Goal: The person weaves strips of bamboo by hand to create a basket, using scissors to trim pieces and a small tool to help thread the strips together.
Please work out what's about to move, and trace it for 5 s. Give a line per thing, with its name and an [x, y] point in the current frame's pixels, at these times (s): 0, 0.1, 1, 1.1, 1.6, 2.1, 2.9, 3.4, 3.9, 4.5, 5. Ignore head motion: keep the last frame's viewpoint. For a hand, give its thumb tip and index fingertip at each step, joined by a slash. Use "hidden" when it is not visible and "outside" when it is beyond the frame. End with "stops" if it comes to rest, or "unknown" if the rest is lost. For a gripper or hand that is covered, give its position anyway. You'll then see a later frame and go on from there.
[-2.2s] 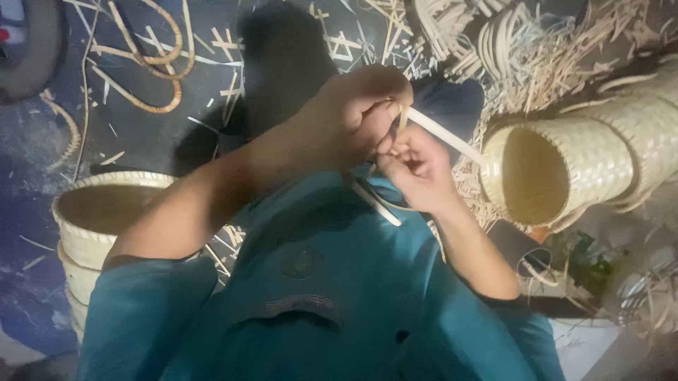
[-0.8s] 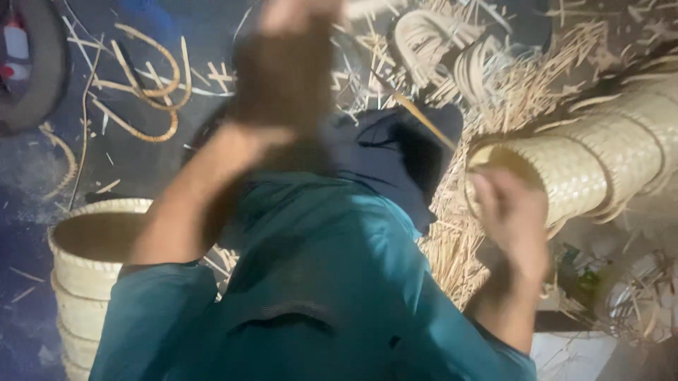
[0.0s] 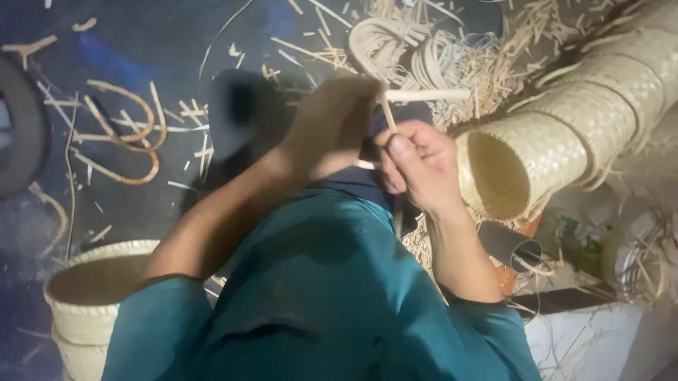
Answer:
U-shaped bamboo handle: [379, 96] [369, 93] [392, 136] [392, 127] [392, 127] [384, 145] [387, 130] hidden hidden [374, 48] [109, 20]
long thin bamboo strip: [391, 122] [380, 120] [394, 154] [392, 152] [398, 138] [391, 131] [397, 195] [335, 82] [348, 121] [378, 175] [311, 100]
left hand: [374, 116]/[378, 91] [359, 94]/[365, 80] [393, 152]/[397, 136] [391, 149]/[393, 131] [380, 131]/[391, 119] [378, 148]/[380, 145] [374, 138]/[385, 126] [198, 26]/outside unknown
right hand: [395, 139]/[380, 139] [389, 146]/[377, 145] [389, 167]/[395, 167] [396, 159]/[389, 145] [400, 149]/[390, 141] [407, 131]/[400, 127] [391, 146]/[387, 144] [502, 189]/[504, 184] [587, 229]/[587, 223] [394, 143]/[387, 123] [504, 231]/[503, 222]

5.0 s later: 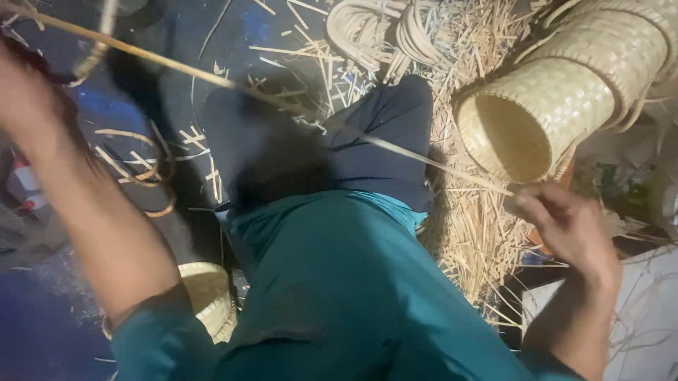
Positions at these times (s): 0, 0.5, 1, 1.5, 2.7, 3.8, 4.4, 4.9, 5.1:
U-shaped bamboo handle: [76, 76] [209, 109] [330, 138] [357, 157] stops
long thin bamboo strip: [286, 106] [346, 189] [375, 152] [360, 125] [385, 131] [347, 123] [345, 120] [376, 134] [417, 125]
right hand: [512, 202]/[511, 192] [505, 303]/[508, 306] [392, 90]/[396, 99] [356, 137]/[359, 135] [372, 139]/[381, 146] [386, 121]/[390, 117] [340, 112]/[341, 110] [391, 115]/[393, 113] [482, 100]/[487, 95]

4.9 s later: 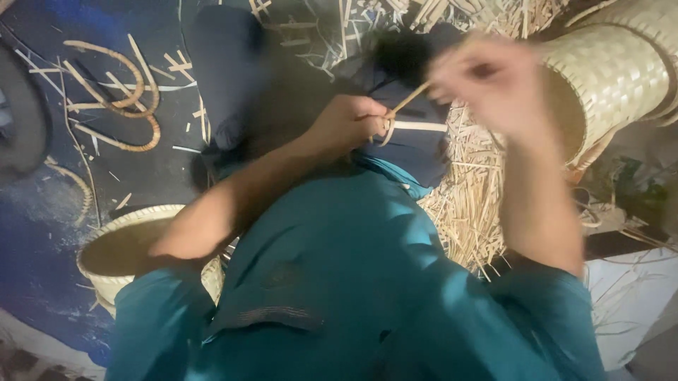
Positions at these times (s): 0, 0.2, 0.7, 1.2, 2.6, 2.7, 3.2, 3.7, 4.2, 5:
U-shaped bamboo handle: [386, 124] [386, 124] [386, 122] [384, 119] [395, 123] [400, 127] [409, 128] [402, 128] [410, 132] [397, 128]
long thin bamboo strip: [415, 95] [466, 92] [528, 175] [442, 109] [429, 110] [434, 118] [440, 120] [425, 124] [439, 115] [326, 202]
left hand: [382, 126]/[391, 120] [383, 125]/[391, 117] [379, 124]/[388, 112] [380, 119]/[378, 95] [385, 126]/[395, 126] [388, 130]/[395, 131] [394, 123]/[396, 127] [394, 134]/[401, 137] [394, 131]/[396, 133] [395, 126]/[395, 136]
right hand: [438, 75]/[441, 72] [558, 71]/[565, 66] [609, 96]/[631, 81] [514, 68]/[536, 49] [399, 155]/[397, 138] [385, 163]/[377, 147] [381, 145]/[373, 134] [438, 123]/[442, 113] [373, 155]/[374, 149] [241, 304]/[222, 296]

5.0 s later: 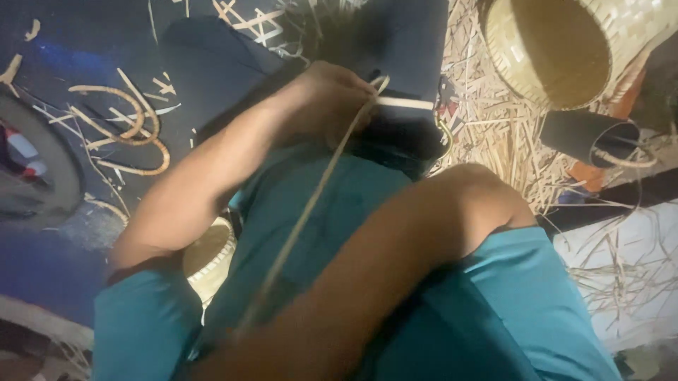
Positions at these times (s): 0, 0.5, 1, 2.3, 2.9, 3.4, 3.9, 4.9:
U-shaped bamboo handle: [375, 101] [371, 98] [361, 96] [360, 93] [366, 91] [372, 98] [377, 100] [364, 78]
long thin bamboo strip: [316, 196] [290, 172] [335, 140] [319, 146] [308, 148] [286, 157] [284, 176] [301, 181]
left hand: [371, 99]/[375, 110] [363, 104]/[372, 108] [354, 98]/[367, 103] [353, 98]/[363, 104] [354, 96]/[372, 107] [360, 98]/[372, 102] [366, 99]/[369, 106] [359, 75]/[362, 74]
right hand: [246, 310]/[228, 305] [421, 69]/[401, 47] [405, 66]/[404, 64] [384, 114]/[380, 107] [320, 207]/[300, 196] [399, 103]/[399, 114] [412, 106]/[416, 120] [376, 99]/[370, 86]

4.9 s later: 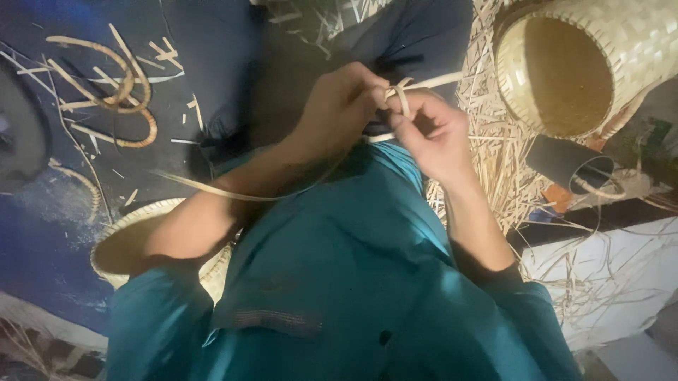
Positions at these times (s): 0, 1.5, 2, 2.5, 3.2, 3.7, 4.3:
U-shaped bamboo handle: [386, 94] [392, 115] [394, 104] [395, 59] [401, 67] [407, 74] [412, 77]
long thin bamboo strip: [307, 188] [409, 100] [411, 92] [408, 83] [385, 92] [424, 57] [417, 61]
left hand: [382, 91]/[383, 90] [383, 130]/[386, 110] [392, 116]/[392, 102] [378, 64]/[391, 44] [376, 67]/[406, 54] [382, 82]/[403, 58] [387, 87]/[404, 69]
right hand: [393, 117]/[390, 103] [416, 115]/[416, 126] [415, 103]/[413, 118] [423, 89]/[424, 80] [417, 98]/[425, 72] [407, 98]/[421, 83] [400, 104]/[415, 91]

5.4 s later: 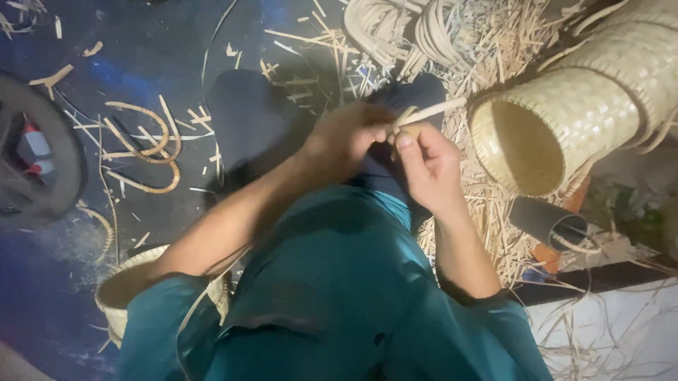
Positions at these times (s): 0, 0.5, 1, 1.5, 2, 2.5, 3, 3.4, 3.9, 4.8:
U-shaped bamboo handle: [392, 127] [404, 119] [406, 138] [414, 144] [428, 119] [383, 173] [344, 219] [342, 217] [318, 214] [319, 220]
long thin bamboo strip: [403, 116] [413, 109] [427, 106] [411, 114] [366, 183] [359, 193] [352, 201] [395, 208] [431, 180] [456, 192]
left hand: [381, 129]/[393, 125] [390, 127]/[397, 117] [399, 145]/[393, 140] [400, 156]/[401, 148] [367, 156]/[377, 134] [329, 208]/[345, 203] [315, 229]/[326, 221] [304, 225]/[322, 216] [279, 218]/[299, 210] [291, 238]/[310, 230]
right hand: [403, 137]/[395, 146] [413, 128]/[405, 127] [420, 154]/[415, 132] [419, 159]/[409, 141] [429, 133]/[430, 131] [348, 215]/[341, 205] [368, 214]/[382, 210] [438, 205]/[450, 212] [499, 190]/[509, 179] [332, 238]/[348, 229]

